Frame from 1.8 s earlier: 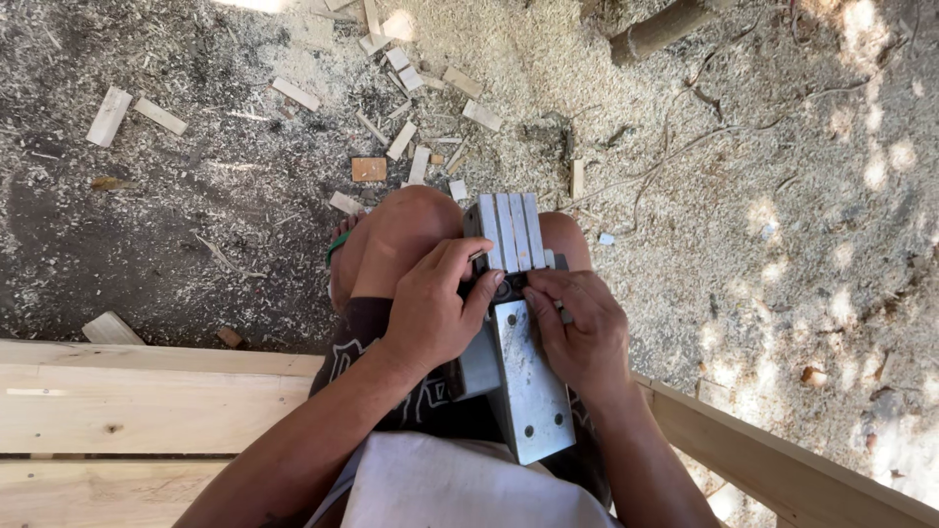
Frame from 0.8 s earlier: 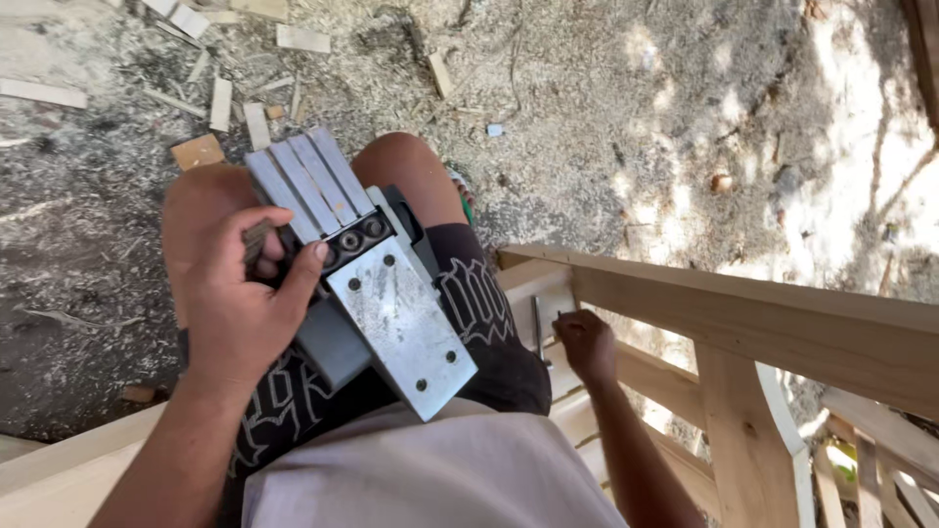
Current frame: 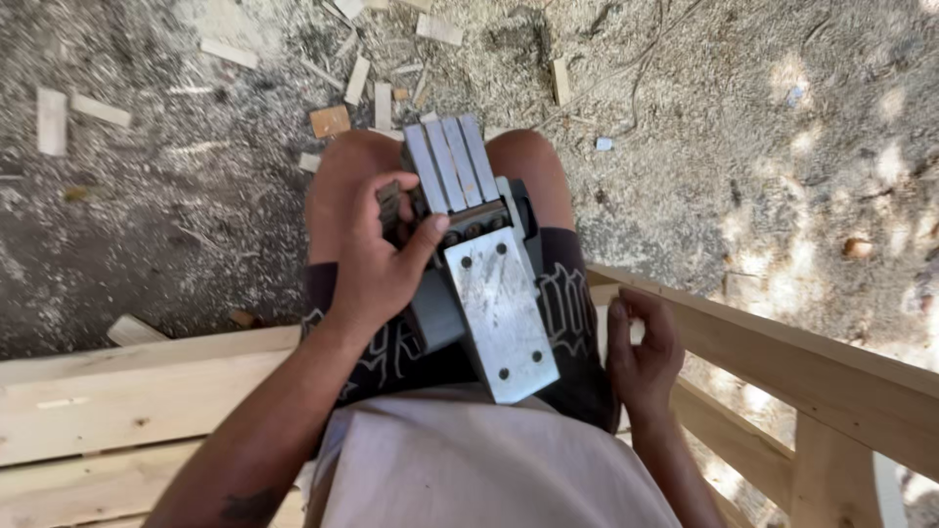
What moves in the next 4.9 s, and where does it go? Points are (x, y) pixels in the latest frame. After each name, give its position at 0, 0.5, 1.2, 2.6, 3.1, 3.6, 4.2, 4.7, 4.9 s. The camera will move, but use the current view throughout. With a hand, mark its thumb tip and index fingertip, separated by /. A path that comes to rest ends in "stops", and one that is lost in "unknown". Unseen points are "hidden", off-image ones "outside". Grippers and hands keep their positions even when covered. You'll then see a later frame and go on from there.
electric hand planer: (480, 260) (469, 263) (472, 260) (503, 251) (499, 256) (476, 254) (475, 260) (445, 263) (448, 258)
metal T-handle socket wrench: (608, 362) (608, 362) (608, 362) (608, 362) (620, 376) (611, 354) (557, 233) (447, 189) (431, 194)
left hand: (440, 221)/(415, 181) (443, 237)/(400, 179) (443, 222)/(403, 173) (564, 314)/(574, 271) (471, 258)/(462, 231) (449, 227)/(407, 151) (445, 218)/(421, 133) (427, 217)/(395, 132) (430, 215)/(398, 126)
right hand: (617, 302)/(625, 292) (491, 225)/(482, 203) (496, 242)/(487, 212) (627, 357)/(623, 353) (609, 378)/(638, 357) (597, 384)/(609, 365) (548, 265)/(572, 243) (451, 229)/(475, 206) (443, 221)/(460, 204)

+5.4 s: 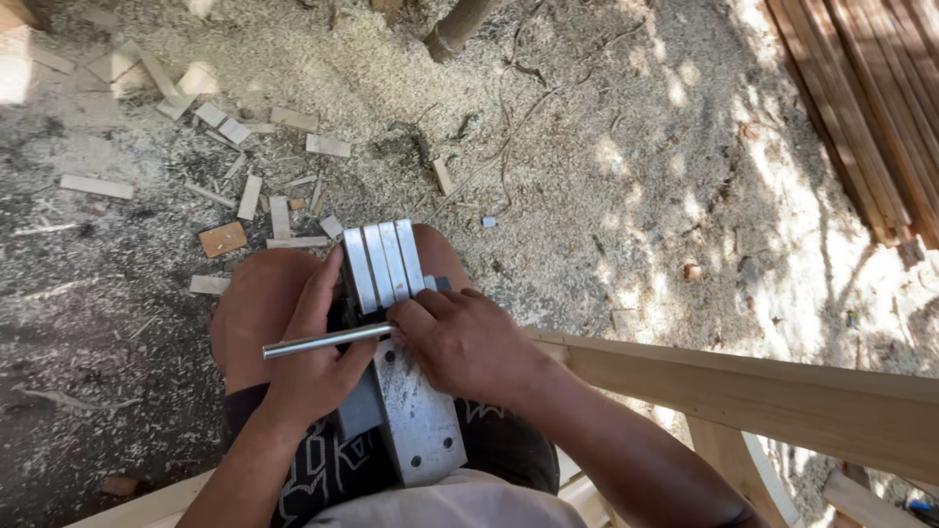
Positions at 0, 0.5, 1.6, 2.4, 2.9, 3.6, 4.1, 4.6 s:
electric hand planer: (399, 355) (395, 355) (377, 331) (407, 344) (420, 347) (421, 344) (418, 347) (407, 358)
metal T-handle socket wrench: (381, 330) (373, 341) (382, 350) (402, 355) (420, 375) (532, 306) (460, 303) (450, 307)
left hand: (381, 324)/(340, 246) (352, 328)/(357, 337) (342, 369)/(359, 401) (392, 389)/(371, 440) (429, 392)/(401, 439) (401, 336)/(338, 260) (405, 323)/(335, 252) (415, 337)/(410, 305)
right hand: (399, 335)/(401, 317) (384, 340)/(391, 326) (363, 321)/(385, 317) (388, 333)/(421, 327) (411, 334)/(422, 332) (493, 305)/(496, 296) (444, 319)/(454, 301) (440, 326)/(445, 282)

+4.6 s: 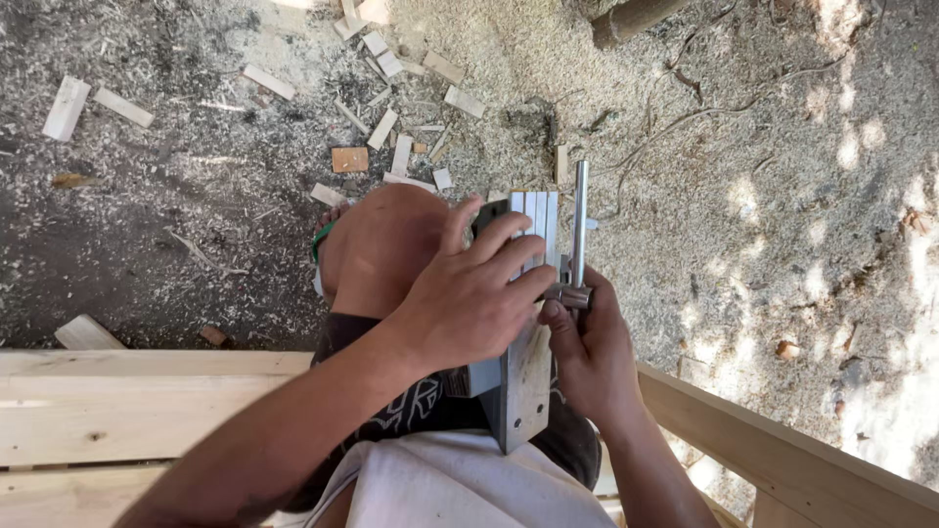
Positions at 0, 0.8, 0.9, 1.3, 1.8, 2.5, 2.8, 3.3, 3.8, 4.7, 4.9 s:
electric hand planer: (521, 323) (530, 329) (530, 330) (538, 325) (520, 327) (508, 333) (530, 327) (539, 297) (537, 292) (521, 316) (526, 315)
metal T-handle socket wrench: (575, 290) (572, 297) (574, 300) (582, 295) (571, 297) (547, 265) (565, 251) (549, 251) (539, 248) (545, 264) (537, 258)
left hand: (534, 306)/(542, 275) (560, 300)/(545, 284) (559, 303)/(544, 286) (536, 299)/(541, 210) (516, 305)/(492, 203) (563, 273)/(545, 254) (557, 230)/(538, 244) (543, 208)/(523, 229) (537, 212)/(518, 231) (517, 186)/(522, 205) (483, 183)/(504, 193)
right hand: (554, 305)/(570, 266) (563, 372)/(577, 329) (567, 366)/(590, 317) (568, 294)/(582, 286) (552, 292)/(559, 291) (534, 274)/(549, 281) (536, 272)/(554, 272) (525, 258)/(551, 261) (521, 256)/(546, 255) (528, 269)/(551, 266) (526, 267)/(551, 266)

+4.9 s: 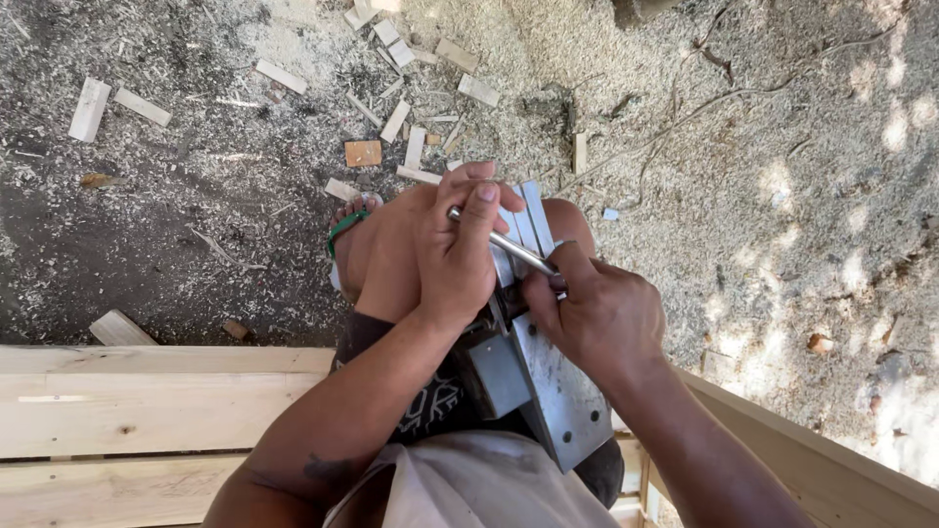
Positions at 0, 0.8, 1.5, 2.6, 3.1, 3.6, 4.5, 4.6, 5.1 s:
electric hand planer: (534, 330) (538, 313) (531, 316) (507, 315) (532, 289) (535, 310) (526, 313) (524, 313) (549, 293)
metal T-handle socket wrench: (546, 268) (572, 321) (552, 275) (510, 262) (606, 315) (581, 266) (560, 262) (544, 261) (559, 268)
left hand: (488, 192)/(511, 201) (490, 386)/(521, 337) (504, 295)/(490, 215) (479, 220)/(495, 253) (521, 326)/(522, 270) (514, 296)/(514, 288) (517, 289)/(510, 269) (528, 272)/(516, 224) (529, 247)/(545, 269)
right hand: (535, 276)/(562, 275) (553, 307)/(577, 293) (551, 286)/(563, 257) (503, 258)/(536, 273) (580, 287)/(585, 272) (574, 278)/(590, 253) (547, 267)/(563, 258) (546, 260)/(561, 260) (546, 254)/(569, 258)

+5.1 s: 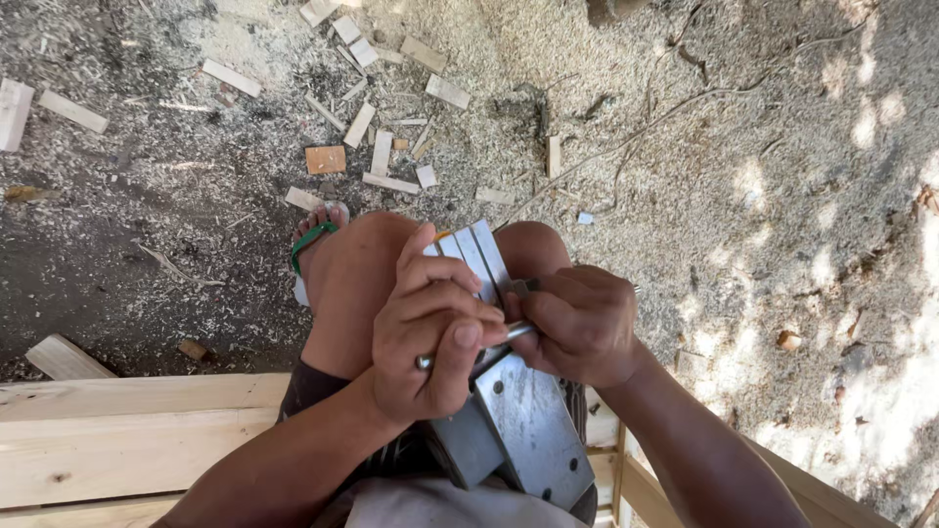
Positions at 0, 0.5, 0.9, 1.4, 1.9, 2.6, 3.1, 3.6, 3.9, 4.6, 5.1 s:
electric hand planer: (499, 370) (503, 353) (510, 366) (512, 388) (489, 382) (463, 378) (472, 379) (467, 377) (477, 377) (484, 379) (482, 384)
metal T-handle socket wrench: (514, 331) (517, 335) (533, 360) (569, 347) (537, 321) (523, 310) (530, 309) (514, 335) (566, 330) (535, 311) (529, 325)
left hand: (473, 322)/(497, 335) (475, 365)/(495, 359) (522, 474)/(513, 411) (504, 398)/(493, 351) (463, 340)/(452, 339) (440, 345)/(430, 345) (450, 344)/(438, 343) (449, 348)/(439, 341) (453, 351)/(443, 354) (450, 354)/(450, 355) (453, 357)/(458, 338)
right hand: (502, 308)/(527, 313) (502, 314)/(526, 313) (514, 326)/(541, 321) (562, 320)/(560, 322) (523, 336)/(546, 310) (496, 292)/(545, 321) (497, 313)/(543, 315) (519, 340)/(485, 326) (547, 332)/(547, 300) (509, 309)/(550, 318) (515, 341)/(525, 308)

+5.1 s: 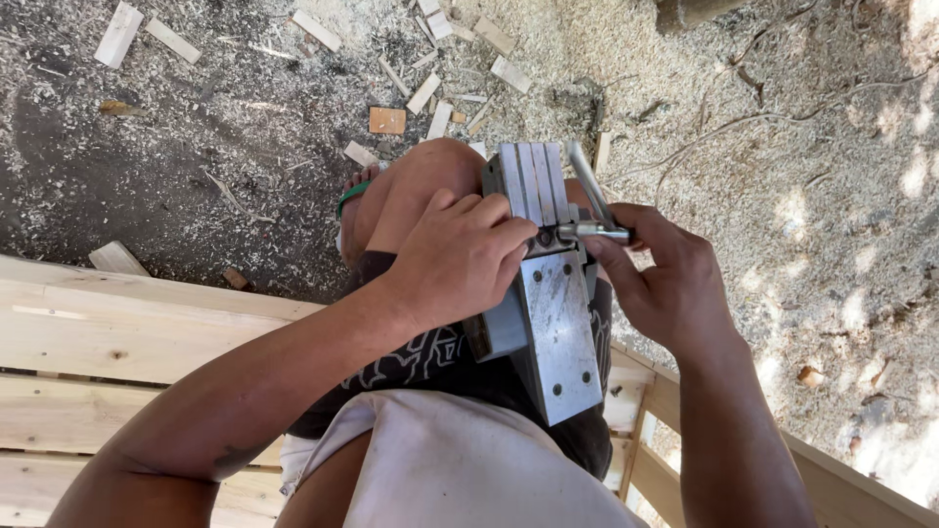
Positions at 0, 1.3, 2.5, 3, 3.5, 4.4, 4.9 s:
metal T-handle socket wrench: (602, 229) (571, 236) (543, 261) (684, 362) hidden hidden hidden
left hand: (525, 252)/(531, 237) (524, 216)/(559, 175) (478, 326)/(479, 329) (540, 241)/(535, 245) (533, 255)/(545, 243) (542, 249)/(536, 243) (547, 248)/(538, 229)
right hand: (587, 241)/(600, 214) (598, 280)/(571, 274) (598, 242)/(570, 237) (683, 374)/(675, 350) (579, 465)/(582, 464) (596, 349)/(603, 343) (597, 345)/(602, 339)

